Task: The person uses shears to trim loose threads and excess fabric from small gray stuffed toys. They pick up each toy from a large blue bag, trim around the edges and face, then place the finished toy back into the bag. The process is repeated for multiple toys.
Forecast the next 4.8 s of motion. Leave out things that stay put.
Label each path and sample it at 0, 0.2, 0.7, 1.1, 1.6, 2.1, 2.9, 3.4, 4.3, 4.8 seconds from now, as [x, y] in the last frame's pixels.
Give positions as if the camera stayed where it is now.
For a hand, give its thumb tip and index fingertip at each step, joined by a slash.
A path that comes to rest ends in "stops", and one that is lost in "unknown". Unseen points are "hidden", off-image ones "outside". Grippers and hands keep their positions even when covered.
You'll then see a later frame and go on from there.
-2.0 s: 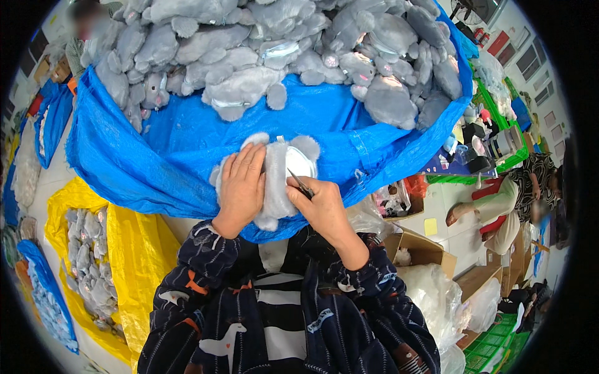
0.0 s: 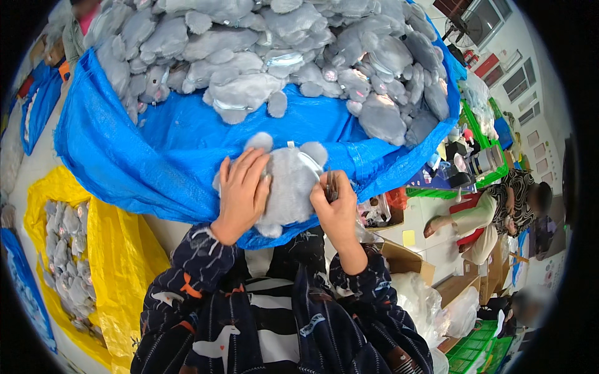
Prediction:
gray plush bear toy with doll face: [276, 185] [266, 183] [266, 181] [265, 182] [267, 183] [265, 187] [265, 189] [272, 181] [278, 207] [280, 218]
small metal thread shears: [330, 187] [336, 170] [311, 190] [327, 192] [307, 210] [302, 193] [320, 179] [334, 167] [329, 189] [328, 193]
left hand: [272, 183]/[271, 158] [290, 195]/[295, 167] [281, 185]/[290, 160] [280, 183]/[287, 159] [289, 193]/[277, 151] [278, 201]/[275, 169] [284, 206]/[284, 172] [272, 215]/[285, 171] [262, 193]/[260, 176] [251, 179]/[262, 179]
right hand: [313, 185]/[317, 182] [313, 175]/[314, 173] [299, 198]/[303, 198] [305, 199]/[307, 198] [300, 210]/[307, 211] [299, 198]/[298, 185] [306, 182]/[312, 182] [318, 166]/[322, 162] [309, 196]/[308, 180] [306, 196]/[310, 177]

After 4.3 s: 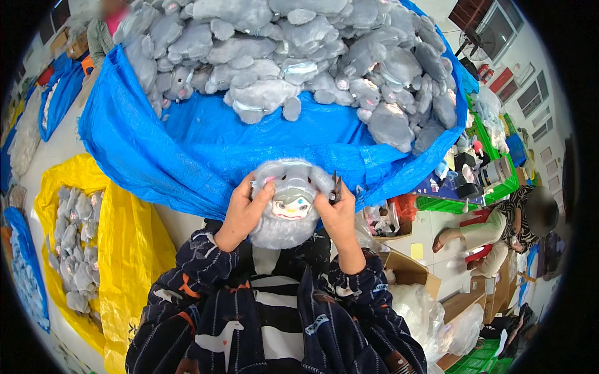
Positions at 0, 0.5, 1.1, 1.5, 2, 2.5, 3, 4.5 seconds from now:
gray plush bear toy with doll face: [286, 202] [288, 212] [286, 190] [287, 189] [284, 190] [282, 189] [289, 192] [293, 174]
small metal thread shears: [336, 188] [334, 192] [342, 184] [321, 189] [322, 188] [328, 169] [329, 199] [331, 153]
left hand: [272, 186]/[272, 172] [263, 172]/[274, 174] [298, 216]/[306, 191] [293, 215]/[305, 195] [292, 215]/[303, 195] [293, 216]/[304, 194] [298, 194]/[278, 146] [263, 142]/[268, 146]
right hand: [317, 193]/[317, 179] [313, 193]/[318, 177] [327, 180]/[330, 182] [318, 197]/[327, 179] [319, 197]/[328, 180] [322, 174]/[329, 161] [304, 202]/[317, 187] [306, 157]/[326, 128]

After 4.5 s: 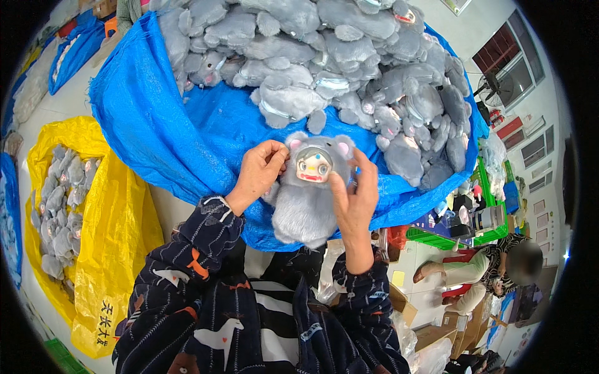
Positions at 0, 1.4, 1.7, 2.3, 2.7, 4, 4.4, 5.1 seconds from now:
gray plush bear toy with doll face: [309, 189] [298, 197] [294, 198] [299, 195] [299, 191] [301, 188] [306, 190] [301, 179]
small metal thread shears: [352, 177] [296, 155] [319, 180] [349, 222] [346, 216] [289, 187] [281, 194] [345, 236]
left hand: [284, 150]/[287, 154] [261, 162]/[266, 173] [270, 220]/[267, 227] [271, 208]/[274, 197] [250, 181]/[256, 171] [277, 188]/[278, 185] [277, 190]/[278, 187] [279, 185]/[284, 161]
right hand: [327, 175]/[352, 151] [295, 160]/[302, 151] [302, 183]/[321, 158] [342, 217]/[335, 214] [329, 213]/[333, 209] [289, 189]/[300, 175] [282, 190]/[288, 178] [337, 236]/[341, 225]

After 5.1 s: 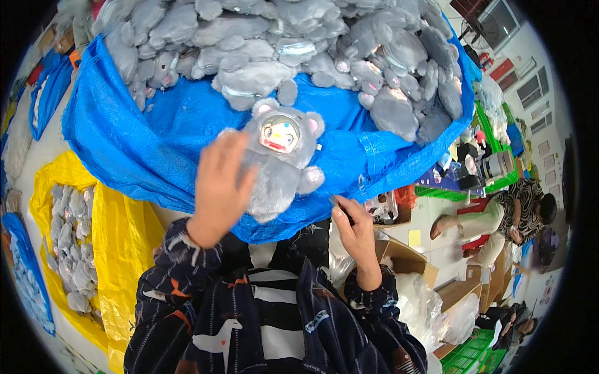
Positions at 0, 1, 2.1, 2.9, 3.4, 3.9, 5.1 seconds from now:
small metal thread shears: [341, 209] [322, 182] [391, 188] [327, 180] [303, 230] [347, 234] [318, 218]
left hand: [254, 171]/[251, 145] [290, 194]/[301, 177] [289, 188]/[298, 176] [291, 187]/[298, 175] [294, 186]/[298, 174] [243, 192]/[239, 175] [262, 211]/[272, 210]
right hand: [332, 211]/[335, 198] [317, 189]/[328, 178] [358, 187]/[367, 173] [319, 178]/[323, 170] [295, 229]/[297, 224] [335, 231]/[342, 224] [299, 218]/[301, 224]

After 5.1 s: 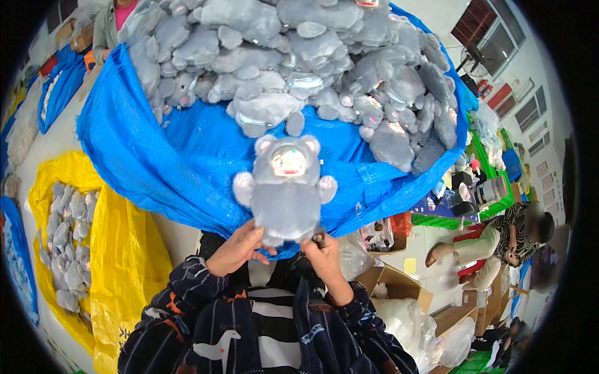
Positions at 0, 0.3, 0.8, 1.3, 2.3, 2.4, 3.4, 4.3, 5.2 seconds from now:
gray plush bear toy with doll face: [285, 190] [254, 184] [33, 189] hidden hidden hidden hidden hidden hidden
gray plush bear toy with doll face: [391, 146] [391, 146] [384, 145] [279, 182] [274, 200] [275, 200] [275, 208] stops
small metal thread shears: [317, 240] [312, 249] [406, 162] [344, 219] [276, 209] [273, 203] [278, 199] [281, 189] [277, 189]
left hand: [266, 231]/[275, 231] [224, 220]/[223, 208] [193, 209]/[197, 197] [260, 206]/[269, 193] [241, 202]/[247, 188] [243, 203]/[248, 188] [259, 206]/[268, 185] [264, 204]/[275, 187] [263, 202]/[272, 189]
right hand: [300, 239]/[301, 245] [303, 244]/[301, 234] [392, 159]/[397, 160] [323, 219]/[328, 215] [275, 215]/[282, 192] [274, 213]/[281, 189] [280, 208]/[283, 183] [287, 200]/[288, 175] [280, 200]/[280, 177]

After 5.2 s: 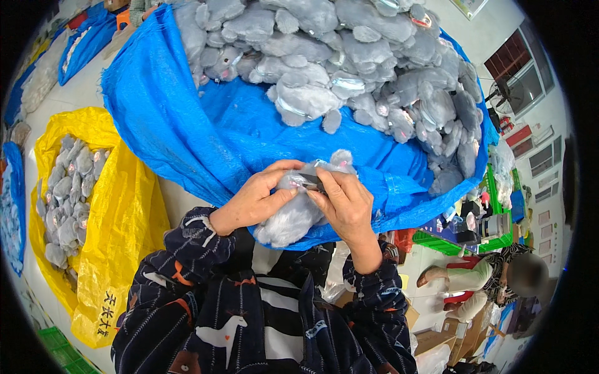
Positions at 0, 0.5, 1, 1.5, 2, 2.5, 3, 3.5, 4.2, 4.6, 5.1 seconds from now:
small metal thread shears: [312, 182] [311, 181] [313, 180] [318, 182] [321, 183] [319, 183] [315, 180] [313, 178] [325, 174] [317, 187] [373, 170]
right hand: [311, 194]/[319, 172] [315, 193]/[322, 169] [313, 192]/[320, 169] [321, 193]/[328, 172] [324, 193]/[332, 172] [320, 193]/[330, 172] [315, 191]/[324, 168] [318, 190]/[323, 167] [325, 189]/[331, 168] [306, 186]/[311, 166] [352, 165]/[352, 166]

